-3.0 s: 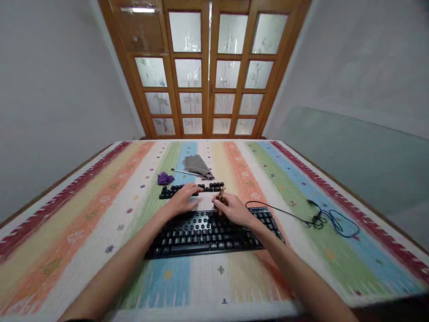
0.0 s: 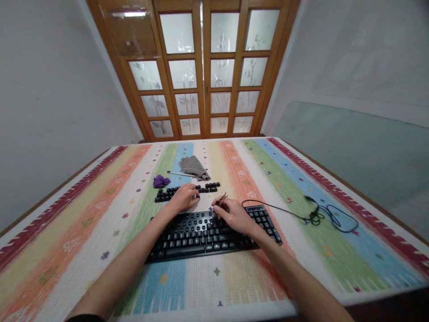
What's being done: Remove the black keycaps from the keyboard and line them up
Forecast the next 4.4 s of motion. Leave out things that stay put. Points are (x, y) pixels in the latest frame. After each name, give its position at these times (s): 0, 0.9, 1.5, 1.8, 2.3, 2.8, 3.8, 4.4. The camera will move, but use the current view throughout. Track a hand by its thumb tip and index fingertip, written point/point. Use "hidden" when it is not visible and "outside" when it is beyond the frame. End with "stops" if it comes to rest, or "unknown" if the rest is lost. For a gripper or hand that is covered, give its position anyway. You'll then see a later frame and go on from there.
metal tweezers: (221, 200) (221, 204) (221, 207) (222, 208) (211, 206) (208, 199) (215, 202) (221, 198)
left hand: (197, 199)/(198, 200) (196, 196)/(196, 196) (196, 196)/(198, 195) (196, 209)/(195, 209) (198, 222)/(197, 223) (197, 223)/(198, 226) (209, 225)/(208, 220) (207, 219)/(206, 217)
right hand: (214, 208)/(212, 209) (214, 213)/(213, 214) (215, 217)/(214, 219) (214, 217)/(213, 217) (207, 217)/(206, 218) (206, 209)/(206, 214) (212, 210)/(210, 213) (214, 205)/(214, 208)

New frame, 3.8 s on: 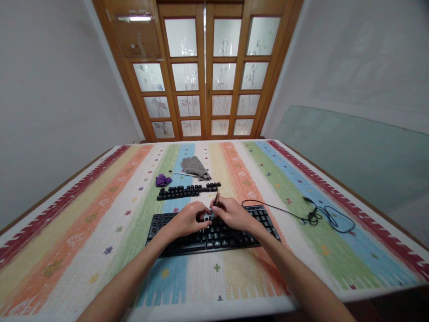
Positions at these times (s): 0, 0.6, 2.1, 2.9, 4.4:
metal tweezers: (216, 200) (222, 197) (224, 198) (224, 198) (226, 209)
black keycap: (206, 216) (202, 210) (201, 194) stops
left hand: (210, 222)/(209, 218) (208, 217)/(207, 215) (200, 197)/(201, 196) (201, 195)/(201, 195) (197, 196)/(197, 192)
right hand: (213, 208)/(211, 211) (216, 203)/(215, 206) (217, 206)/(216, 206) (218, 207)/(216, 207) (219, 217)/(218, 217)

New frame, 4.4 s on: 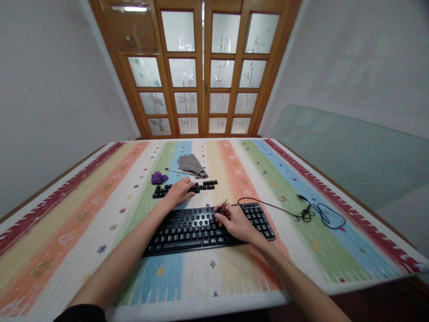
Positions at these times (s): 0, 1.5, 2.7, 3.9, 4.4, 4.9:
metal tweezers: (223, 207) (222, 192) (225, 193) stops
black keycap: hidden (207, 204) (200, 197) (201, 192) stops
left hand: (193, 194)/(194, 190) (212, 215)/(218, 198) (201, 201)/(201, 200) (201, 194)/(202, 194) (201, 193)/(202, 193) (199, 192)/(199, 189)
right hand: (216, 214)/(214, 214) (216, 198)/(214, 200) (219, 195)/(219, 199) stops

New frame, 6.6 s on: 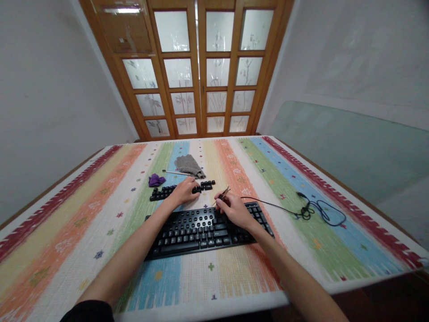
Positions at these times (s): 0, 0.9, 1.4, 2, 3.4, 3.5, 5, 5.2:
left hand: (197, 193)/(199, 190) (201, 193)/(201, 188) (200, 193)/(199, 188) (199, 193)/(197, 189) (204, 187)/(203, 188) (204, 187)/(203, 188) (207, 190)/(208, 188) (206, 189)/(207, 188)

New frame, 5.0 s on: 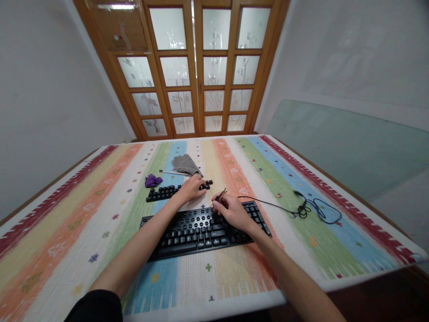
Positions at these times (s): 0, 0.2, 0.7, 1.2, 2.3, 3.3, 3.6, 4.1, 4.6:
left hand: (204, 190)/(205, 188) (203, 189)/(205, 188) (203, 188)/(204, 187) (197, 191)/(198, 188) (188, 187)/(190, 188) stops

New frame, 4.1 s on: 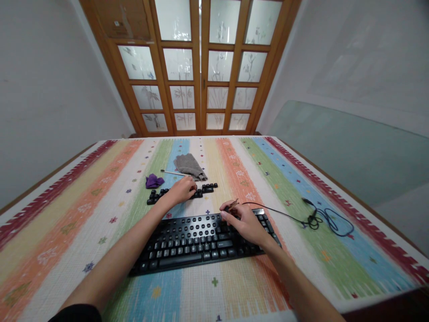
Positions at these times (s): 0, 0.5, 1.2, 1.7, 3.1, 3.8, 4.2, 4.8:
left hand: (193, 190)/(194, 193) (193, 190)/(195, 193) (193, 190)/(194, 193) (193, 190)/(195, 195) (196, 199)/(198, 183) (196, 199)/(199, 184) (196, 199)/(196, 189) (195, 199)/(195, 189)

